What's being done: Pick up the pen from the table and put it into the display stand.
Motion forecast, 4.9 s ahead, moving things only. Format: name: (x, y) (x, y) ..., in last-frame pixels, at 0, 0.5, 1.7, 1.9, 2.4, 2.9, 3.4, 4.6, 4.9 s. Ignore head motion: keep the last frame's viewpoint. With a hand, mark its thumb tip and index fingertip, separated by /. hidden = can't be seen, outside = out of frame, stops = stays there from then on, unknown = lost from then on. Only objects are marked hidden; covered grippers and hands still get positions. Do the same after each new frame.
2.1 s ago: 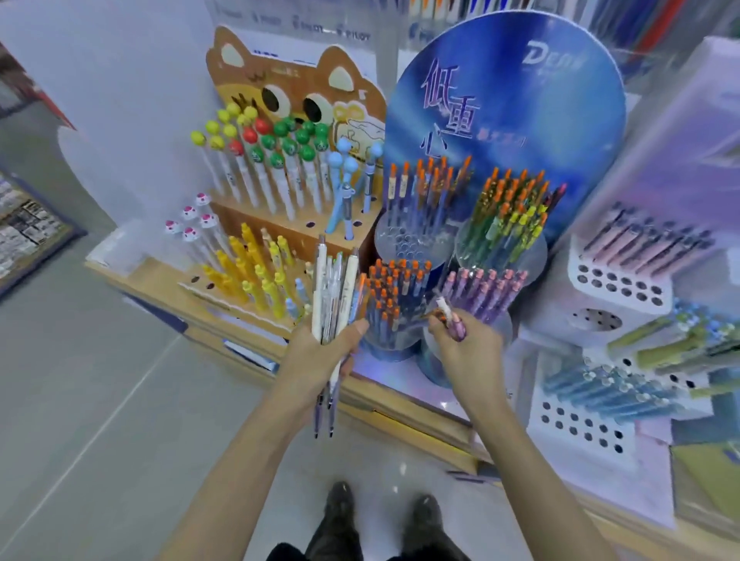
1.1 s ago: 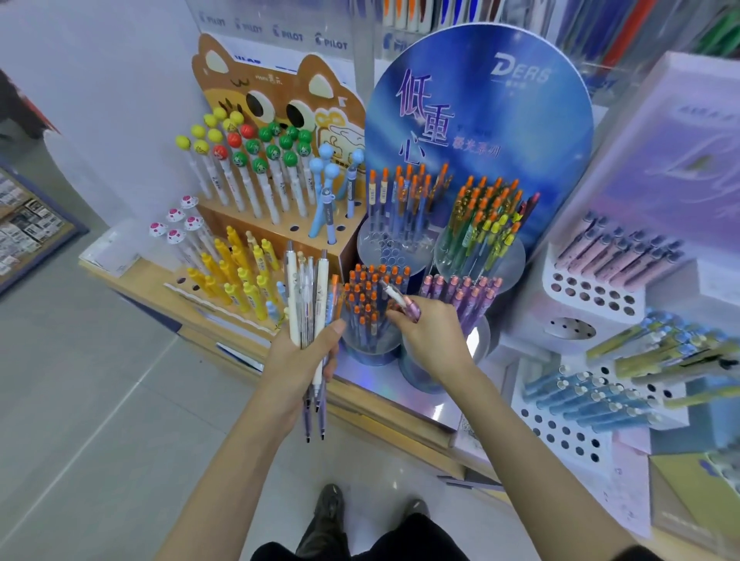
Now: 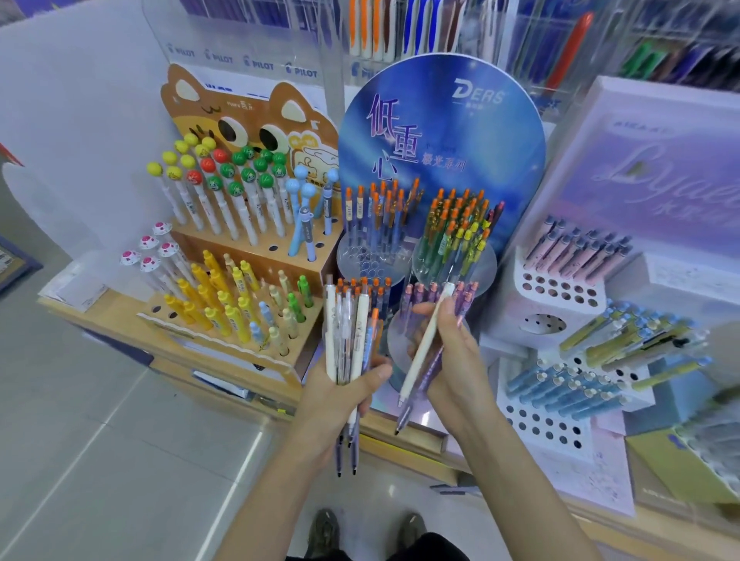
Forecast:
bunch of assorted pens: (346, 353) (371, 373) (695, 395) (734, 394) (726, 380) (713, 388) (697, 392) (405, 362) (306, 345)
white gel pen: (425, 344) (435, 370) outside outside outside outside outside hidden hidden
purple pen with pink top: (424, 379) (483, 403) outside outside outside outside outside (558, 401) (476, 350)
blue pen with orange top: (368, 345) (396, 366) outside outside outside outside outside (494, 368) (429, 338)
white gel pen: (357, 355) (383, 375) (710, 398) outside outside (730, 408) (717, 409) (427, 372) (326, 354)
white gel pen: (331, 341) (359, 360) (680, 372) (721, 371) (711, 361) (697, 362) (681, 364) (391, 344) (293, 329)
left hand: (386, 367)/(387, 359) (408, 391)/(395, 393) (737, 403)/(703, 419) outside outside outside outside/(735, 406) (437, 365)/(432, 365) (334, 348)/(333, 351)
right hand: (443, 299)/(411, 315) (458, 340)/(454, 350) outside outside outside outside outside (509, 336)/(531, 355) (441, 323)/(440, 321)

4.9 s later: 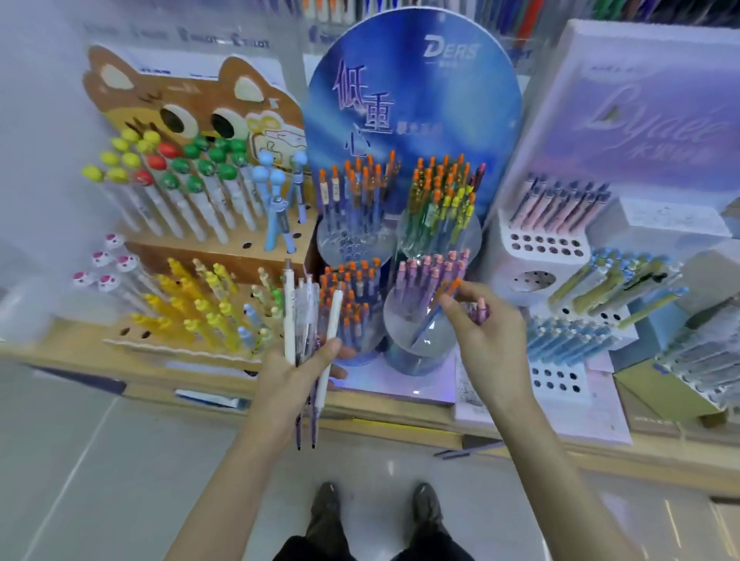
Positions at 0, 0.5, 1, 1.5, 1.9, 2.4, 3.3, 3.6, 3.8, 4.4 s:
bunch of assorted pens: (305, 341) (273, 341) (270, 346) (280, 350) (310, 344) (316, 331) (307, 322) stops
purple pen with pink top: (481, 316) (422, 359) (388, 344) (406, 344) (424, 353) (434, 295) (420, 303) (416, 297) (414, 297) (417, 292)
blue pen with orange top: (435, 312) (389, 331) (358, 336) (366, 329) (366, 329) (366, 329) hidden hidden hidden hidden
white gel pen: (328, 347) (294, 346) (293, 349) (301, 355) (331, 352) (337, 340) (329, 329) stops
white gel pen: (289, 327) (260, 327) (256, 332) (266, 327) (296, 324) (302, 312) (293, 303) stops
left hand: (335, 339)/(335, 343) (301, 342)/(303, 347) (299, 344)/(301, 344) (310, 345)/(310, 349) (339, 342)/(341, 337) (344, 328)/(346, 322) (337, 319)/(338, 313) (336, 318)/(337, 311) (334, 318)/(336, 311) (340, 316)/(341, 314)
right hand: (442, 295)/(441, 293) (398, 337)/(394, 329) (371, 330)/(373, 329) (379, 329)/(389, 320) (434, 310)/(437, 320) (442, 269)/(452, 278) (422, 283)/(436, 298) (403, 277)/(420, 291) (403, 279)/(419, 282) (419, 276)/(426, 284)

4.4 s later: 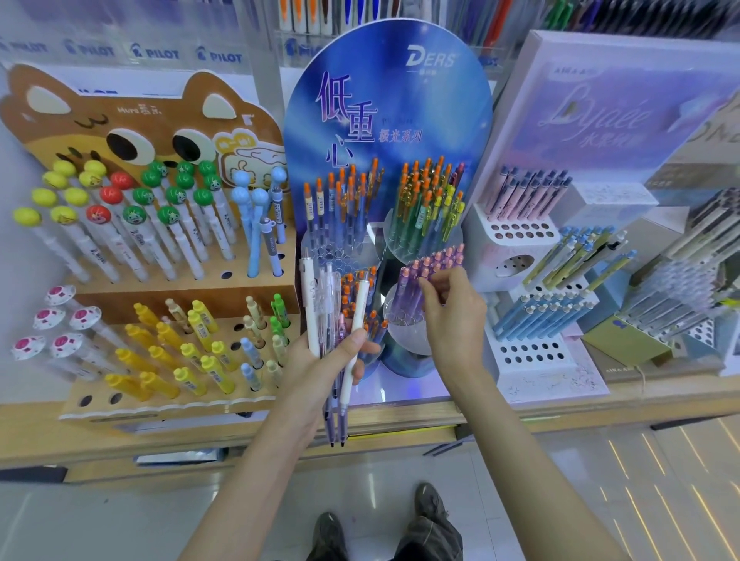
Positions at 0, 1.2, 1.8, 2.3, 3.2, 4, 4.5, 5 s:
bunch of assorted pens: (330, 338) (324, 343) (324, 342) (321, 344) (338, 364) (473, 323) (455, 304) (437, 314)
white gel pen: (354, 341) (413, 321) (489, 262) (447, 288) (428, 342) (545, 287) (576, 260) (493, 267)
purple pen with pink top: hidden (354, 350) (435, 284) (422, 298) hidden hidden hidden hidden
purple pen with pink top: hidden hidden hidden hidden (343, 420) (484, 372) (470, 348) (451, 348)
white gel pen: (311, 319) (302, 316) (302, 322) (297, 321) (317, 325) (462, 284) (439, 268) (419, 284)
clear gel pen: hidden hidden hidden hidden (380, 335) (517, 296) (558, 262) (472, 261)
clear gel pen: hidden hidden hidden hidden (362, 331) (530, 299) (567, 264) (481, 263)
left hand: (362, 329)/(360, 327) (353, 332)/(363, 322) (350, 326)/(360, 332) (348, 327)/(357, 332) (376, 345)/(382, 339) (529, 302)/(508, 303) (488, 275)/(499, 293) (467, 321)/(478, 313)
right hand: (423, 276)/(430, 282) (377, 296)/(379, 301) (466, 249)/(460, 274) (425, 283)/(433, 304) (416, 304)/(406, 320) (513, 258)/(518, 280) (542, 232)/(555, 253) (453, 291)/(452, 292)

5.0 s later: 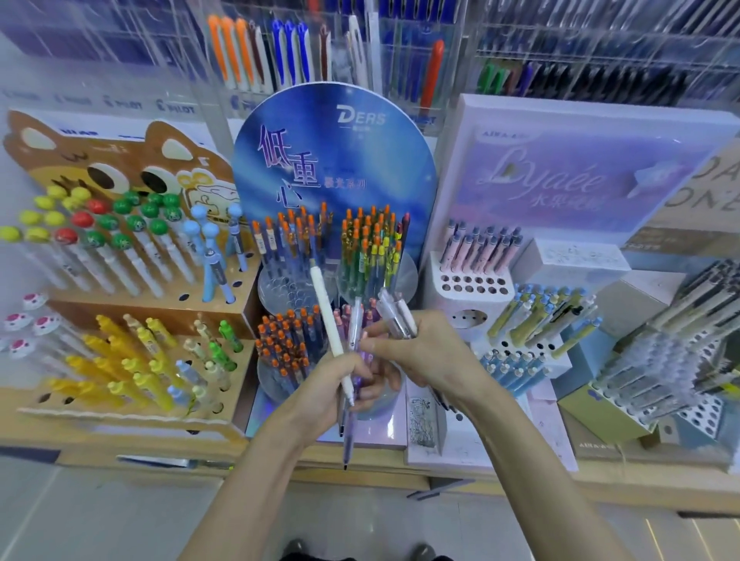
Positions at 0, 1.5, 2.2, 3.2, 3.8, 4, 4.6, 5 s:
white gel pen: (410, 324) (396, 351) (370, 349) (352, 338) (348, 324) (342, 323) (360, 332) (441, 391)
purple pen with pink top: (351, 403) (346, 354) (336, 358) (326, 344) (324, 333) (322, 332) (324, 337) hidden
white gel pen: (332, 332) (270, 356) (247, 363) (250, 356) (265, 336) (263, 333) (260, 334) (350, 368)
clear gel pen: hidden (279, 362) (262, 369) (265, 363) (280, 341) (277, 338) (274, 339) (363, 372)
clear gel pen: (390, 315) (383, 346) (359, 345) (341, 335) (335, 315) (328, 316) (346, 325) (426, 386)
clear gel pen: (399, 318) (389, 346) (364, 346) (346, 336) (341, 318) (334, 319) (353, 327) (433, 391)
left hand: (374, 376)/(391, 369) (274, 369)/(295, 380) (254, 375)/(274, 392) (258, 369)/(282, 386) (273, 351)/(298, 367) (272, 344)/(293, 363) (267, 346)/(294, 362) (370, 363)/(385, 379)
right hand: (363, 343)/(367, 343) (374, 340)/(371, 352) (349, 341)/(355, 334) (326, 332)/(343, 352) (332, 321)/(339, 340) (324, 318)/(326, 334) (319, 331)/(332, 308) (426, 342)/(416, 357)

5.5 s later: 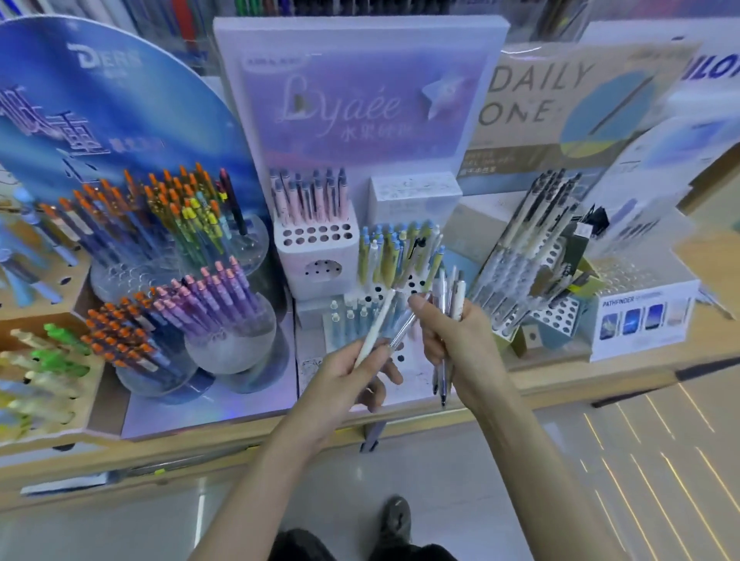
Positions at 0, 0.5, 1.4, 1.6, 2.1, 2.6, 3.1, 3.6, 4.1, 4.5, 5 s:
white gel pen: (452, 335) (647, 331) (597, 279) (584, 271) (556, 285) (560, 286) (670, 192) (632, 188) (597, 196) (604, 198) (660, 224)
white gel pen: (373, 330) (439, 322) (505, 300) (507, 307) (519, 306) (526, 312) (624, 208) (591, 216) (570, 222) (574, 221) hidden
clear gel pen: (401, 332) (574, 311) (557, 295) (552, 291) (534, 298) (539, 303) hidden hidden hidden hidden hidden
clear gel pen: (438, 330) (629, 330) (584, 276) (575, 272) (543, 284) (547, 286) (653, 189) (616, 186) (583, 196) (589, 198) (655, 218)
clear gel pen: (445, 333) (637, 331) (589, 275) (579, 271) (547, 283) (552, 284) (661, 188) (624, 183) (589, 194) (596, 196) (649, 220)
left hand: (386, 346)/(401, 347) (444, 332)/(458, 342) (502, 303)/(519, 302) (504, 315)/(521, 309) (522, 317)/(528, 324) (523, 311)/(528, 305) (548, 271)/(524, 243) (536, 279)/(516, 257) (543, 272)/(523, 253) (551, 259)/(526, 241) (643, 227)/(615, 222)
right hand: (409, 300)/(419, 318) (607, 294)/(604, 320) (570, 277)/(573, 290) (559, 272)/(561, 282) (537, 292)/(543, 298) (538, 302)/(543, 303) (633, 190)/(630, 208) (600, 190)/(614, 211) (574, 209)/(584, 223) (577, 210)/(581, 225) (645, 177)/(644, 198)

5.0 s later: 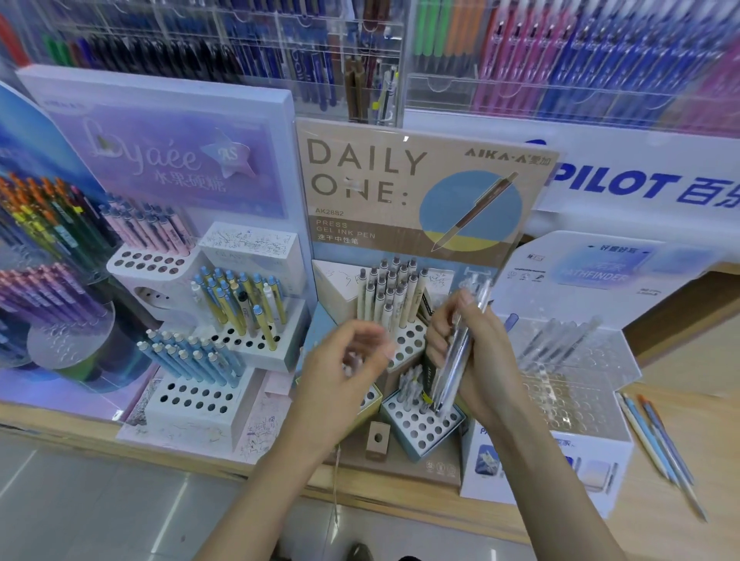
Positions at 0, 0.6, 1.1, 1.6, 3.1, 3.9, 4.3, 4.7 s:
white gel pen: (460, 353) (431, 375) (427, 315) (407, 322) hidden hidden hidden hidden
clear gel pen: (457, 344) (393, 338) (343, 332) (339, 331) (368, 361) (381, 385) (360, 392) (353, 403)
clear gel pen: (449, 344) (382, 338) (332, 332) (329, 331) (345, 367) (315, 432) (306, 421) (305, 421)
left hand: (398, 349)/(394, 334) (392, 364)/(400, 386) (338, 359)/(359, 362) (333, 357)/(352, 361) (347, 390)/(355, 395) (321, 445)/(320, 432) (314, 438)/(314, 426) (314, 438)/(313, 424)
right hand: (455, 291)/(452, 315) (441, 311)/(394, 333) (431, 286)/(435, 313) (404, 312)/(414, 325) (353, 348)/(368, 372) (373, 376)/(382, 392) (351, 385)/(366, 397) (352, 395)/(360, 398)

